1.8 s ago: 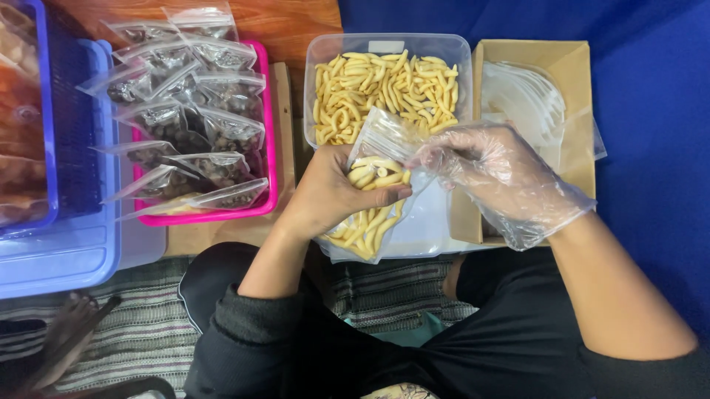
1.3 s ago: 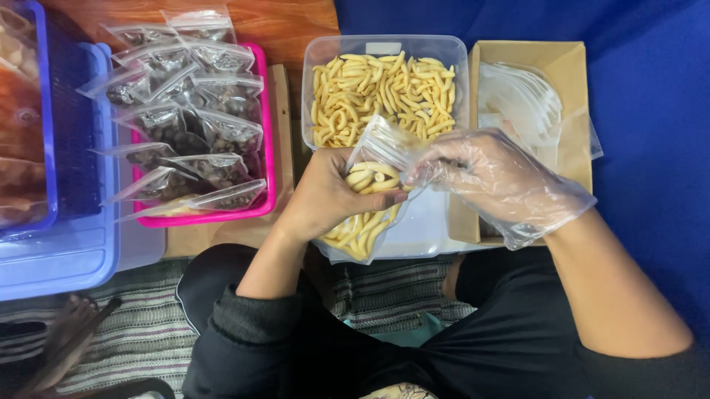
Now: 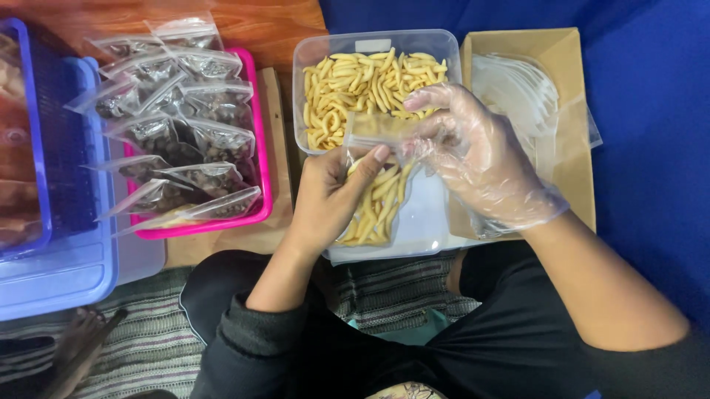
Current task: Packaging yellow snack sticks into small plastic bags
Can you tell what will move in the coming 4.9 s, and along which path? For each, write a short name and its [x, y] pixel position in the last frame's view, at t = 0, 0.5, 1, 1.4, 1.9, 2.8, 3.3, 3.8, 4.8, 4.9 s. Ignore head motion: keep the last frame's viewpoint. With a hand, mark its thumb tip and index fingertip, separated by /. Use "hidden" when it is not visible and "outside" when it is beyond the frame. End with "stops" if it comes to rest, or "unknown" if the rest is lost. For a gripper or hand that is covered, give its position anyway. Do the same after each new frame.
zip bag of yellow snack sticks: [377, 186] [372, 187] [373, 192] [376, 195] [373, 198] [377, 198] [381, 201] [377, 200] [380, 174] [379, 171]
left hand: [382, 154]/[391, 169] [368, 148]/[360, 180] [366, 149]/[372, 152] [372, 153]/[374, 155] [365, 157]/[368, 162] [351, 148]/[365, 159] [358, 154]/[369, 164] [376, 152]/[372, 152] [350, 134]/[359, 132] [349, 130]/[354, 128]
right hand: [411, 143]/[411, 105] [385, 151]/[377, 124] [388, 143]/[384, 141] [388, 137]/[386, 137] [382, 147]/[382, 146] [373, 135]/[371, 144] [365, 147]/[371, 143] [377, 145]/[379, 144] [364, 151]/[372, 144] [350, 179]/[356, 178]

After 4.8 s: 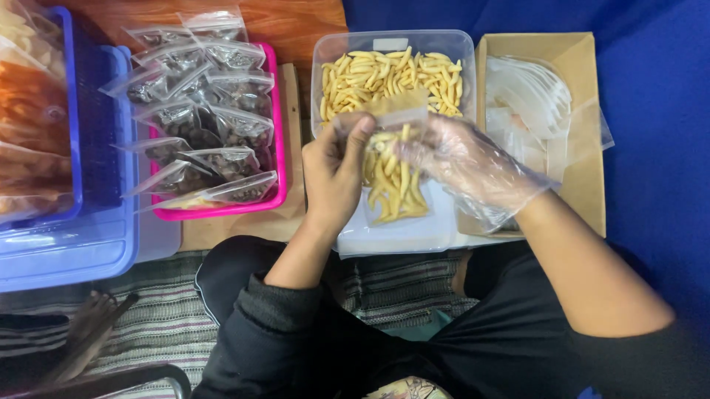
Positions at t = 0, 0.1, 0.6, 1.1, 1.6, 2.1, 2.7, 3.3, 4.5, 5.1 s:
zip bag of yellow snack sticks: [394, 161] [394, 157] [383, 130] [384, 134] [280, 157] [184, 228] [234, 216] [345, 167] [383, 191] [399, 173]
zip bag of yellow snack sticks: [193, 201] [193, 201] [193, 201] [193, 201] [193, 201] [193, 201] [193, 201] [193, 201] [186, 198] [337, 185]
left hand: [367, 120]/[376, 120] [366, 117]/[371, 116] [381, 126]/[358, 100] [399, 154]/[366, 125] [302, 179]/[279, 143] [201, 240]/[195, 215] [250, 222]/[242, 202] [323, 201]/[301, 159] [132, 201]/[160, 191] [331, 193]/[342, 195]
right hand: [380, 136]/[387, 134] [366, 162]/[372, 164] [387, 137]/[395, 125] [400, 169]/[397, 135] [384, 181]/[378, 101] [390, 186]/[375, 137] [371, 203]/[354, 142] [337, 215]/[352, 184] [397, 214]/[401, 185] [385, 196]/[397, 168]

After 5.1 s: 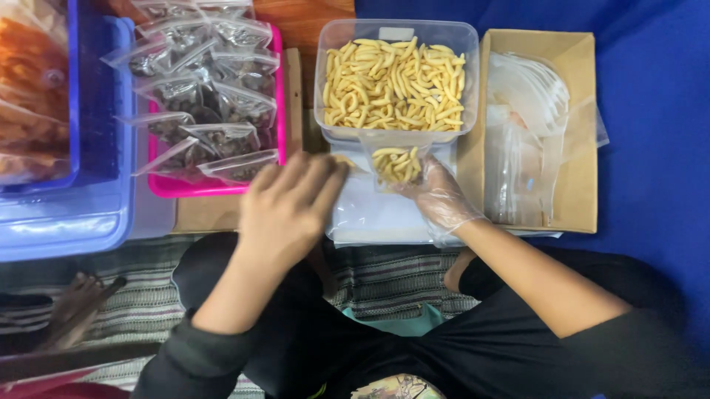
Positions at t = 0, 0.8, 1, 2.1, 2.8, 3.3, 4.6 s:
zip bag of yellow snack sticks: [336, 164] [373, 156] [372, 159] [369, 157] [369, 157] [370, 159] hidden
left hand: [331, 171]/[341, 173] [362, 150]/[368, 148] [359, 152]/[365, 149] [351, 146]/[359, 138] [351, 143]/[356, 134] [352, 146]/[358, 133] [404, 140]/[388, 128]
right hand: [382, 184]/[394, 157] [412, 174]/[423, 165] [415, 169]/[422, 162] [420, 168]/[423, 153] [418, 175]/[434, 148] [423, 182]/[448, 144] [519, 105]/[513, 94]

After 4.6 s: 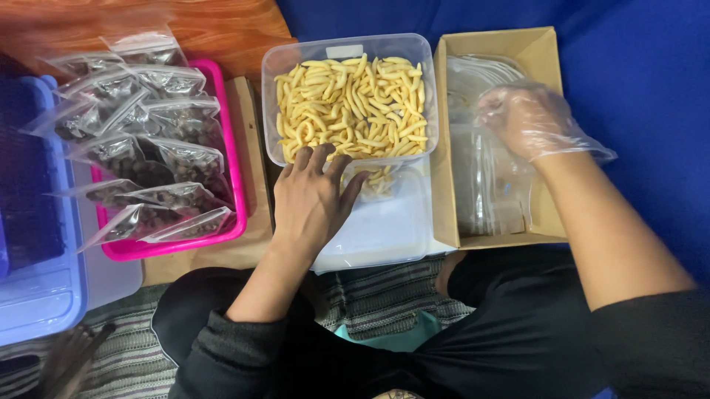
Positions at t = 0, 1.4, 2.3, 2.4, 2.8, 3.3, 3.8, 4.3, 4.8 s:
empty clear zip bag: [488, 100] [484, 83] [412, 175] [405, 185] [397, 135] [463, 104] [485, 88] [476, 100] hidden
left hand: [365, 176]/[347, 162] [360, 165]/[344, 159] [364, 163]/[369, 155] [358, 164]/[362, 161] [356, 168]/[361, 167] [364, 174]/[362, 169] [367, 182]/[359, 172] [364, 193]/[357, 180] [361, 192]/[353, 181]
right hand: [487, 113]/[480, 101] [532, 91]/[517, 87] [432, 146]/[422, 127] [421, 149]/[415, 127] [437, 129]/[425, 139] [494, 87]/[475, 92] [511, 104]/[493, 103] [473, 111]/[475, 104] [466, 98]/[466, 93]

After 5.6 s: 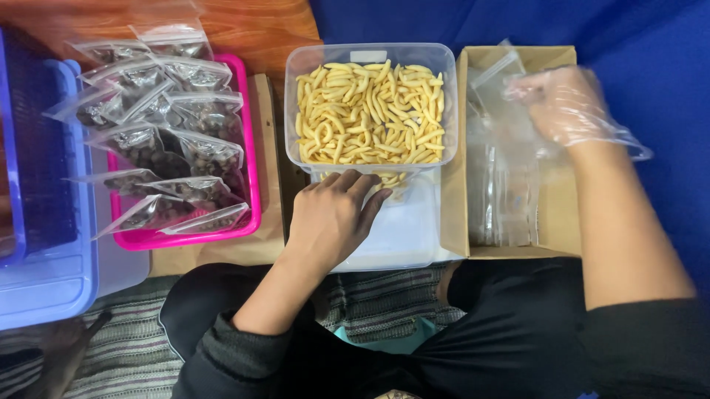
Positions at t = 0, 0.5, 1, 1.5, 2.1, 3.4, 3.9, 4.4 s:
clear zip bag: [505, 98] [456, 136] [387, 182] [372, 189] [365, 186] [373, 208] [368, 204] [348, 203]
left hand: [386, 191]/[368, 190] [386, 177]/[380, 138] [341, 154]/[348, 157] [389, 182]/[330, 112] [403, 209]/[343, 117] [431, 240]/[394, 142] [425, 219]/[393, 159] [405, 231]/[375, 148]
right hand: [524, 97]/[508, 86] [480, 128]/[473, 107] [403, 198]/[395, 175] [391, 182]/[375, 164] [408, 214]/[362, 163] [387, 220]/[369, 187] [387, 203]/[374, 186] [387, 206]/[387, 183]

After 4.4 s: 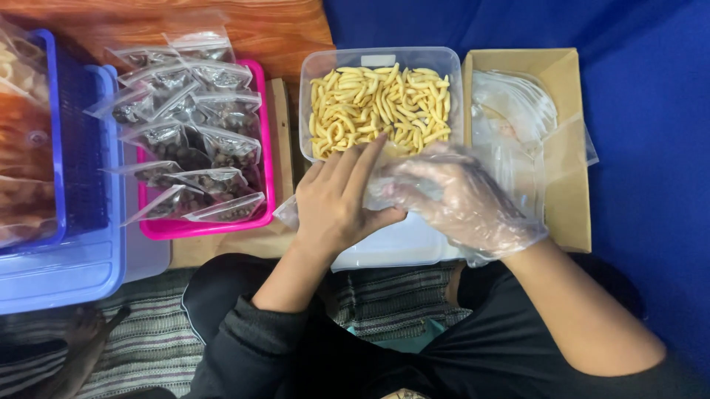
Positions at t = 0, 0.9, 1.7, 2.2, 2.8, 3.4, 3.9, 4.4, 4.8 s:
clear zip bag: [355, 188] [364, 181] [384, 172] [359, 180] [321, 153] [315, 150] [341, 148] [367, 153] [370, 164]
handful of yellow snack sticks: hidden hidden hidden hidden hidden [385, 89] [388, 97] [392, 129] [388, 147]
left hand: [408, 214]/[380, 137] [411, 207]/[388, 129] [417, 225]/[375, 127] [401, 199]/[371, 137] [357, 160]/[301, 109] [347, 156]/[295, 109] [370, 164]/[321, 113] [397, 174]/[358, 111] [401, 184]/[366, 118]
right hand: [391, 190]/[392, 170] [407, 178]/[379, 162] [429, 155]/[399, 141] [367, 187]/[363, 165] [414, 112]/[404, 95] [383, 101]/[372, 82] [393, 97]/[392, 94] [405, 113]/[402, 115] [391, 149]/[396, 135]

